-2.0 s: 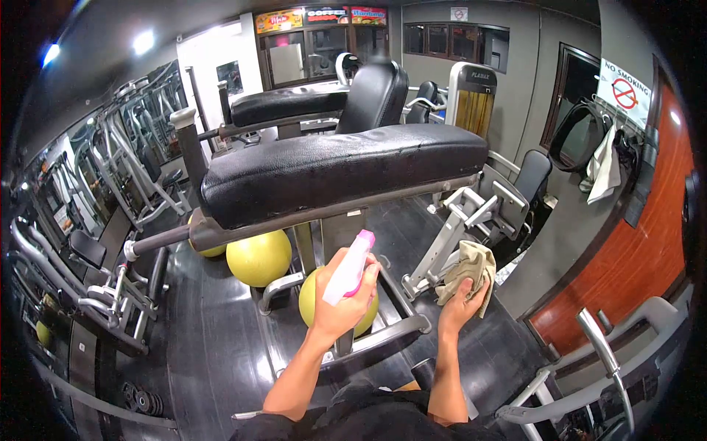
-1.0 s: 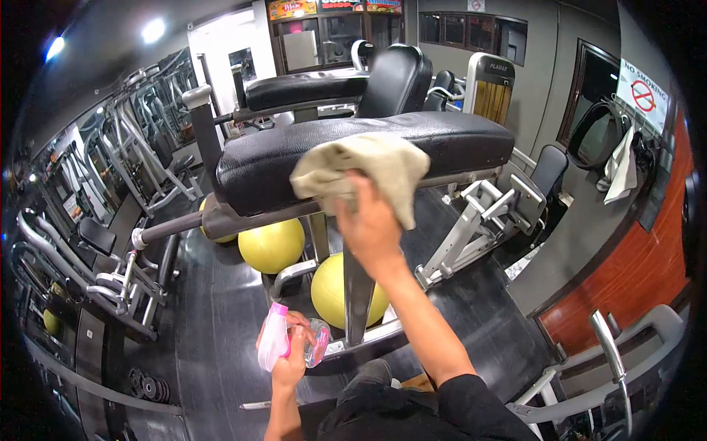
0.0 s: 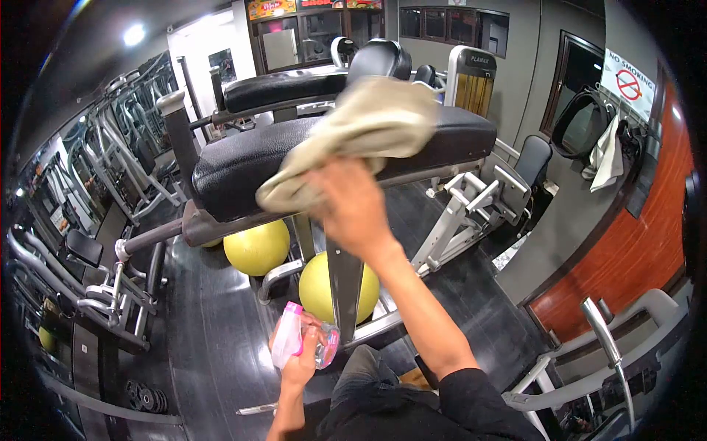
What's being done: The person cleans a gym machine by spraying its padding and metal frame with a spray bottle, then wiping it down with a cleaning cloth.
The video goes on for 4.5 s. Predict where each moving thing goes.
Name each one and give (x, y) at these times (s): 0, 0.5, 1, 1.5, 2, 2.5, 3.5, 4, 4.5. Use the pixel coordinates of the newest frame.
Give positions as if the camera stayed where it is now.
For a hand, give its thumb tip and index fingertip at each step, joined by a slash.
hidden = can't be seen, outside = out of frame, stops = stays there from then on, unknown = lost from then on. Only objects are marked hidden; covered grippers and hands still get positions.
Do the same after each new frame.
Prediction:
pink and white spray bottle: (304, 338) (337, 344) (346, 340) (353, 332) (363, 331) (350, 337) (299, 352) (311, 353) (331, 348)
beige cleaning cloth: (353, 138) (427, 139) (427, 132) (453, 139) (469, 156) (472, 154) (198, 235) (313, 225) (446, 187)
left hand: (312, 328)/(308, 321) (351, 338)/(348, 330) (363, 334)/(359, 328) (366, 328)/(364, 321) (376, 329)/(374, 323) (366, 334)/(362, 326) (309, 346)/(302, 338) (321, 345)/(317, 338) (342, 342)/(338, 333)
right hand: (327, 195)/(326, 169) (411, 159)/(427, 140) (415, 152)/(425, 131) (444, 158)/(452, 137) (453, 174)/(468, 151) (455, 158)/(470, 143) (211, 265)/(191, 245) (317, 244)/(300, 229) (436, 201)/(427, 190)

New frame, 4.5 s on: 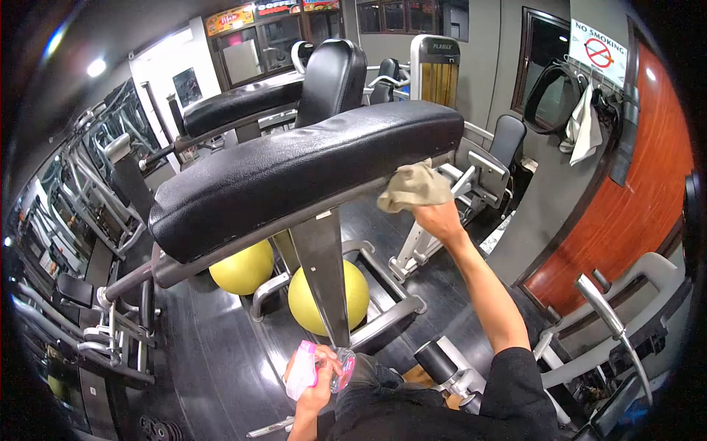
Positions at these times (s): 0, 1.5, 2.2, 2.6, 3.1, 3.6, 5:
pink and white spray bottle: (318, 369) (340, 355) (332, 353) (318, 365) (308, 366) (312, 361) (309, 358)
beige cleaning cloth: (415, 187) (413, 192) (431, 183) (344, 234) (333, 224) (335, 240) (377, 295)
left hand: (328, 362)/(322, 354) (350, 349)/(346, 340) (342, 347)/(337, 340) (327, 356)/(321, 350) (317, 357)/(312, 352) (322, 350)/(318, 345) (319, 344)/(317, 344)
right hand: (407, 204)/(395, 193) (429, 180)/(432, 178) (398, 204)/(407, 186) (305, 266)/(305, 245) (311, 252)/(318, 231) (321, 269)/(321, 253) (368, 313)/(372, 300)

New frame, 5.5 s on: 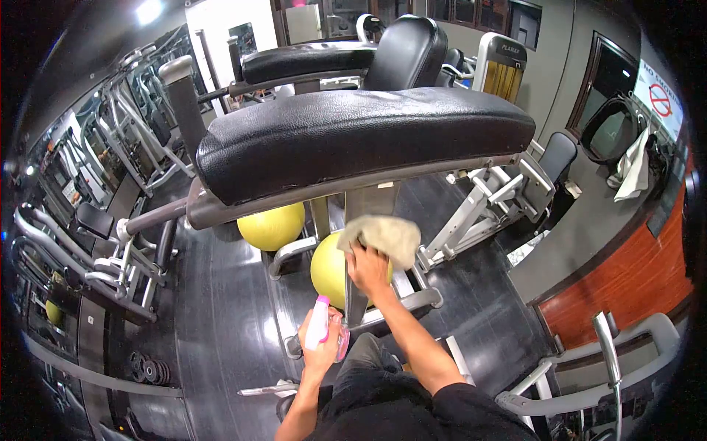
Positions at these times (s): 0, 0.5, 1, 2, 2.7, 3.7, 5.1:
pink and white spray bottle: (326, 330) (320, 329) (320, 331) (322, 329) (308, 337) (300, 337) (328, 342)
beige cleaning cloth: (381, 238) (389, 212) (369, 288) (377, 267) (371, 224) (341, 304) (377, 268)
left hand: (336, 317)/(335, 317) (328, 317)/(327, 314) (330, 319)/(328, 317) (333, 318)/(332, 317) (319, 326)/(319, 326) (309, 328)/(308, 326) (341, 334)/(339, 333)
right hand: (346, 258)/(352, 244) (353, 232)/(363, 222) (358, 300)/(363, 290) (383, 266)/(383, 261) (342, 239)/(340, 228) (342, 312)/(340, 305) (353, 273)/(358, 266)

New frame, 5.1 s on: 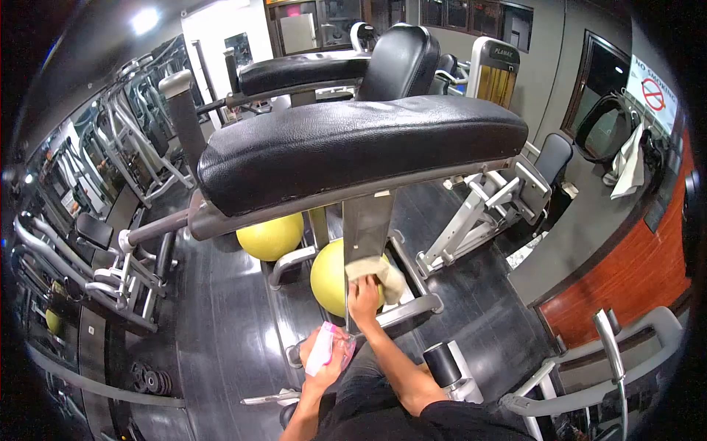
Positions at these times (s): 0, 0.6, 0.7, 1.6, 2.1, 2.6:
pink and white spray bottle: (329, 349) (327, 350) (327, 349) (313, 341) (260, 339) (228, 318)
beige cleaning cloth: (376, 276) (387, 235) (383, 246) (349, 301) (280, 282) (272, 284)
left hand: (341, 341)/(339, 340) (338, 340)/(337, 340) (338, 339)/(337, 339) (316, 329)/(316, 327) (264, 328)/(258, 324) (230, 305)/(228, 302)
right hand: (352, 281)/(357, 274) (358, 252)/(366, 239) (355, 264)/(360, 254) (350, 300)/(348, 280) (287, 281)/(282, 266) (276, 267)/(275, 258)

